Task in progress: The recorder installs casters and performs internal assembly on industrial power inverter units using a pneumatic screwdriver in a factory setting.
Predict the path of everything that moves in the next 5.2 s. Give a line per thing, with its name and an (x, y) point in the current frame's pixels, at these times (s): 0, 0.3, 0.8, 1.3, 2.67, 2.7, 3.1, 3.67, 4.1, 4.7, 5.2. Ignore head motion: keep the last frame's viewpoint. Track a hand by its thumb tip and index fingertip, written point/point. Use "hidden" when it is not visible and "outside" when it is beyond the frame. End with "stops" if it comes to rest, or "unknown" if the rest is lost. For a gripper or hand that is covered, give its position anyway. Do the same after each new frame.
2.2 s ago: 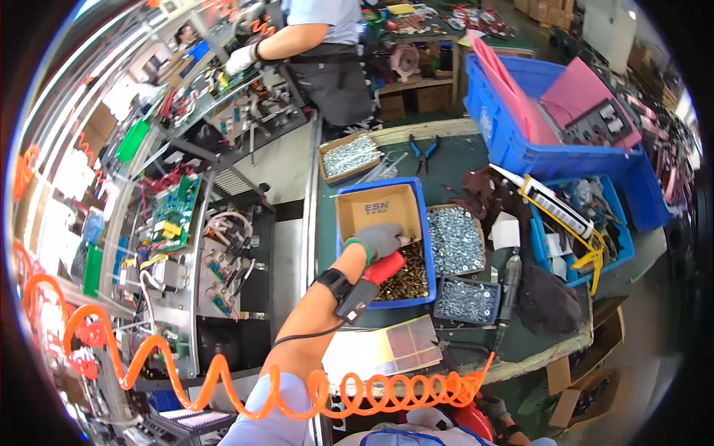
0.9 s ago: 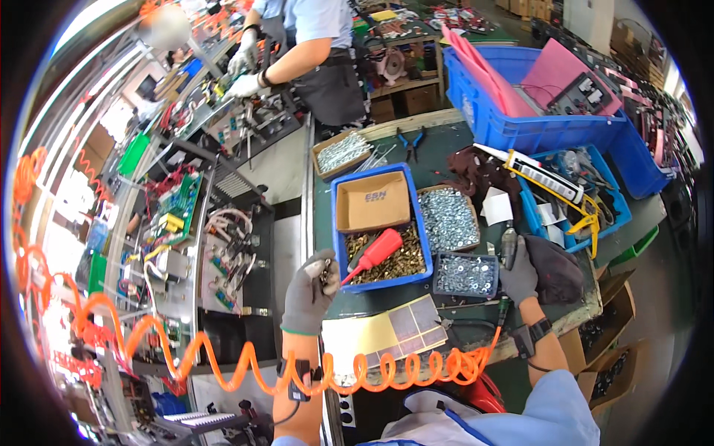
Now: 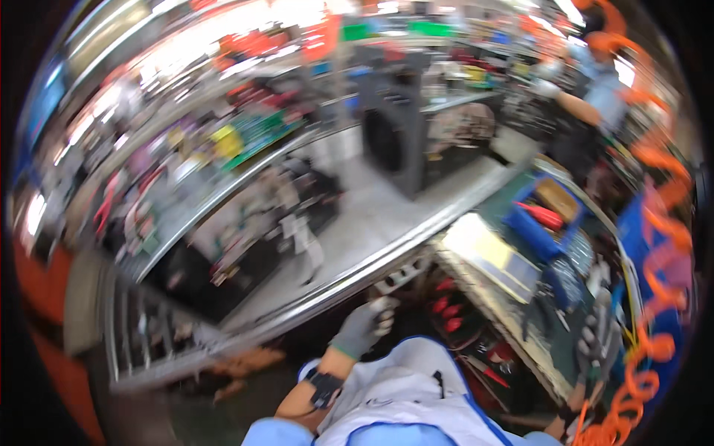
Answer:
silver pneumatic screwdriver: (600, 318) (452, 302) (329, 339) (348, 332) (321, 335) (319, 335) (310, 334) (324, 333) (317, 334) (301, 324) (292, 323)
white sleeved cable with black end: hidden (293, 257) (293, 257) (293, 257) (258, 259) (258, 259) (285, 262) stops
red wire with ring terminal: hidden (208, 279) (208, 279) (208, 279) (208, 279) (208, 279) (208, 279) (218, 272) (225, 276) stops
left hand: (384, 300)/(395, 304) (332, 302)/(345, 304) (244, 295)/(258, 300) (264, 294)/(277, 296) (248, 276)/(250, 274) (248, 277)/(249, 274) (228, 289)/(234, 282) (224, 272)/(235, 270) (239, 285)/(245, 281) (239, 279)/(249, 277) (240, 273)/(250, 277)
right hand: (591, 320)/(575, 307) (474, 318)/(437, 301) (350, 354)/(319, 333) (358, 356)/(335, 315) (333, 358)/(306, 322) (330, 358)/(304, 323) (320, 357)/(296, 321) (333, 356)/(307, 319) (321, 352)/(301, 321) (298, 335)/(286, 314) (287, 339)/(281, 309)

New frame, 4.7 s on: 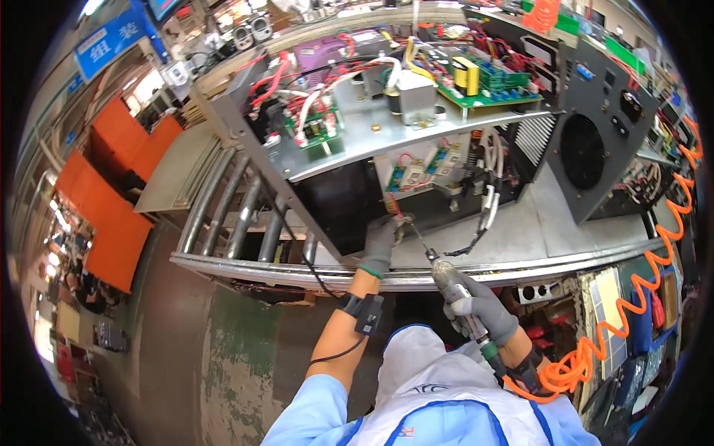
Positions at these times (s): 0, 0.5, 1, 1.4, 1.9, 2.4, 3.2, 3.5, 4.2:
silver pneumatic screwdriver: (459, 298) (447, 291) (447, 290) (447, 288) (455, 295) (461, 305) (478, 312) (468, 303) (463, 295)
white sleeved cable with black end: (482, 225) (482, 225) (482, 228) (456, 208) (457, 209) (478, 226) stops
left hand: (398, 215)/(409, 218) (402, 209)/(409, 218) (445, 259)/(454, 246) (421, 210)/(425, 213) (423, 217)/(424, 212) (395, 222)/(403, 219) (414, 205)/(424, 212) (416, 206)/(427, 210) (415, 213)/(423, 213)
right hand: (458, 311)/(444, 278) (441, 308)/(440, 270) (440, 309)/(438, 269) (440, 306)/(438, 267) (451, 318)/(448, 275) (458, 326)/(453, 282) (477, 337)/(469, 288) (466, 321)/(459, 280) (454, 314)/(461, 269)

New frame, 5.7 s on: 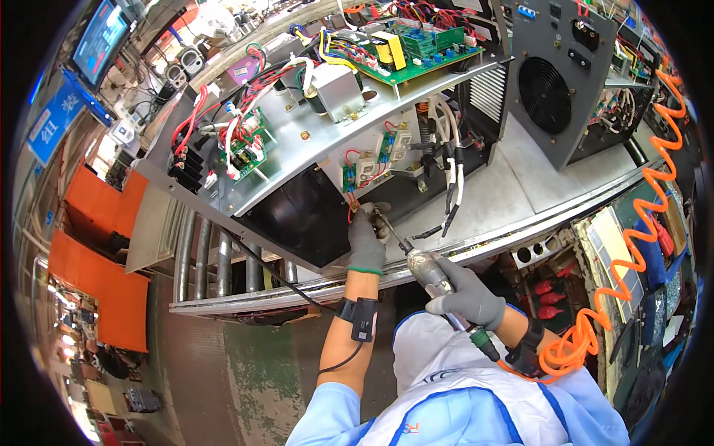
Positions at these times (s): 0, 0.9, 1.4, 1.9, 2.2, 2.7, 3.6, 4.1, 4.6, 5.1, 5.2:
silver pneumatic screwdriver: (436, 284) (430, 278) (428, 279) (426, 274) (416, 267) (423, 265) (425, 261) (417, 260) (415, 264) (419, 266) (427, 277)
white sleeved cable with black end: (448, 207) (446, 202) (422, 191) (418, 188) (418, 183) stops
red wire with ring terminal: (357, 202) (357, 208) (365, 206) (365, 201) (367, 197) (369, 195) (368, 193) (372, 190) (371, 191) (362, 192) (362, 192)
left hand: (366, 201)/(385, 206) (417, 235)/(421, 229) (388, 199)/(391, 197) (383, 198)/(380, 193) (384, 195)/(381, 192) (384, 191)/(381, 188) (382, 185)/(380, 180) (383, 187)/(383, 180) (381, 185)/(382, 181) (382, 204)/(383, 200) (382, 212)/(383, 209)
right hand: (433, 306)/(429, 258) (429, 299)/(420, 255) (426, 301)/(418, 258) (428, 294)/(419, 254) (414, 288)/(409, 249) (416, 293)/(424, 241) (420, 281)/(416, 244) (408, 284)/(410, 242) (407, 282)/(408, 243) (412, 289)/(411, 241) (421, 300)/(418, 252)

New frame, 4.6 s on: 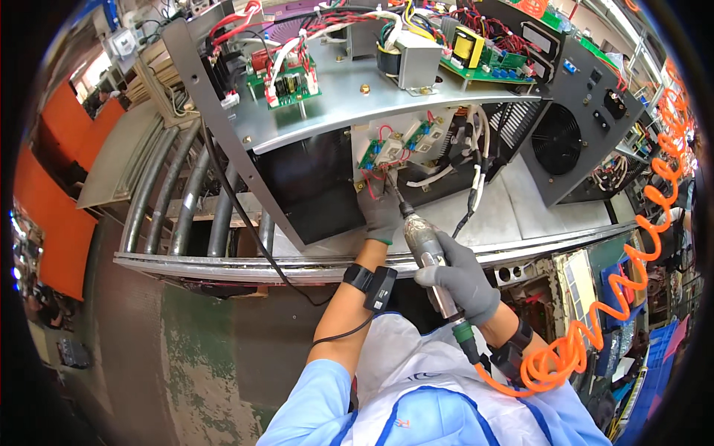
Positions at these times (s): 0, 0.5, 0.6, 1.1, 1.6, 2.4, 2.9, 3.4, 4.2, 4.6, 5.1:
silver pneumatic screwdriver: (430, 259) (433, 261) (439, 274) (461, 301) (448, 297) (463, 297) (443, 281) (446, 278) (448, 273) (446, 268) (445, 261)
white sleeved cable with black end: (472, 198) (472, 198) (472, 198) (472, 198) (472, 198) (472, 198) (472, 198) (472, 198) (454, 171) (437, 164) (432, 167)
red wire with ring terminal: (369, 190) (369, 190) (369, 190) (369, 190) (369, 190) (381, 182) (379, 184) (413, 186) (404, 178) (378, 174) (375, 175)
left hand: (389, 174)/(390, 170) (383, 193)/(384, 189) (381, 201)/(382, 198) (379, 195)/(391, 204) (380, 203)/(393, 209) (389, 195)/(392, 195) (383, 196)/(383, 191) (420, 217)/(409, 197) (428, 176)/(434, 186) (409, 161)/(411, 176) (409, 164)/(406, 176)
right hand: (423, 276)/(420, 236) (427, 284)/(425, 235) (436, 297)/(430, 247) (461, 325)/(444, 275) (446, 323)/(440, 272) (460, 319)/(448, 270) (438, 306)/(436, 255) (442, 306)/(443, 251) (443, 305)/(439, 249) (440, 293)/(443, 239) (448, 278)/(431, 245)

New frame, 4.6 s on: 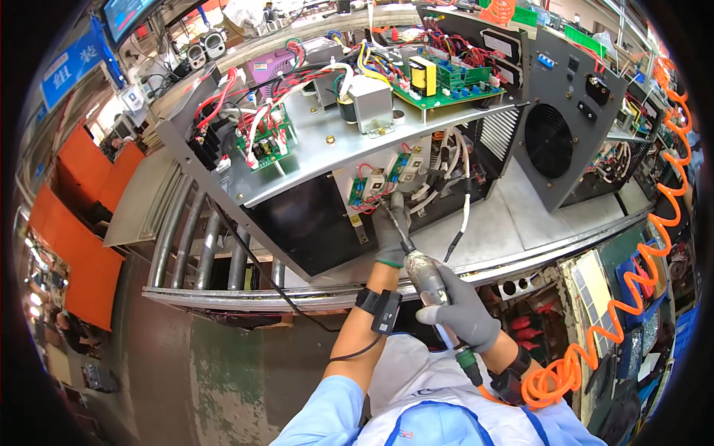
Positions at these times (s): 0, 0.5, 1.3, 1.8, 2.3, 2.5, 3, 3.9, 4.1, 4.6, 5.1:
silver pneumatic screwdriver: (431, 290) (427, 284) (422, 278) (422, 277) (418, 273) (419, 273) (435, 301) (482, 308) (482, 308) (471, 305) (483, 294)
left hand: (398, 190)/(402, 204) (400, 193)/(400, 204) (402, 187)/(400, 194) (402, 186)/(399, 196) (401, 189)/(396, 194) (400, 191)/(394, 195) (386, 233)/(388, 225) (396, 219)/(405, 218) (403, 219)/(410, 220) (406, 220)/(414, 221) (379, 194)/(376, 191)
right hand: (423, 314)/(429, 262) (427, 299)/(417, 269) (409, 302)/(422, 253) (413, 300)/(417, 254) (409, 297)/(413, 255) (412, 294)/(410, 254) (431, 320)/(420, 275) (483, 334)/(468, 289) (483, 334)/(467, 289) (470, 338)/(472, 281) (480, 323)/(473, 270)

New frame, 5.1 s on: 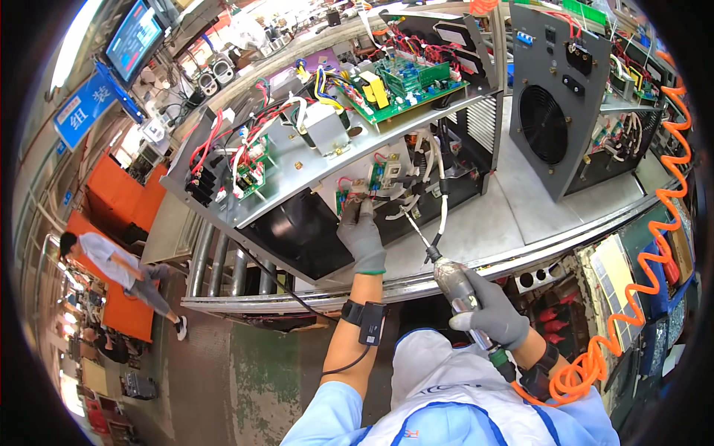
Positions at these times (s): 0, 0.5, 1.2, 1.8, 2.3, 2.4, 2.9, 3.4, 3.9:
silver pneumatic screwdriver: (461, 294) (455, 285) (442, 278) (437, 269) (430, 269) stops
white sleeved cable with black end: (443, 215) (443, 215) (443, 215) (443, 215) (429, 208) (429, 207) (443, 205) stops
left hand: (368, 201)/(366, 199) (392, 201)/(389, 193) (391, 205)/(388, 198) (448, 275)/(444, 257) (413, 232)/(416, 227) (405, 221)/(410, 218) (424, 204)/(424, 214) (415, 198)/(417, 206) (421, 227)/(430, 229)
right hand: (453, 323)/(455, 270) (446, 311)/(449, 259) (434, 298)/(437, 252) (431, 297)/(434, 249) (424, 299)/(428, 248) (421, 299)/(428, 248) (416, 297)/(427, 245) stops

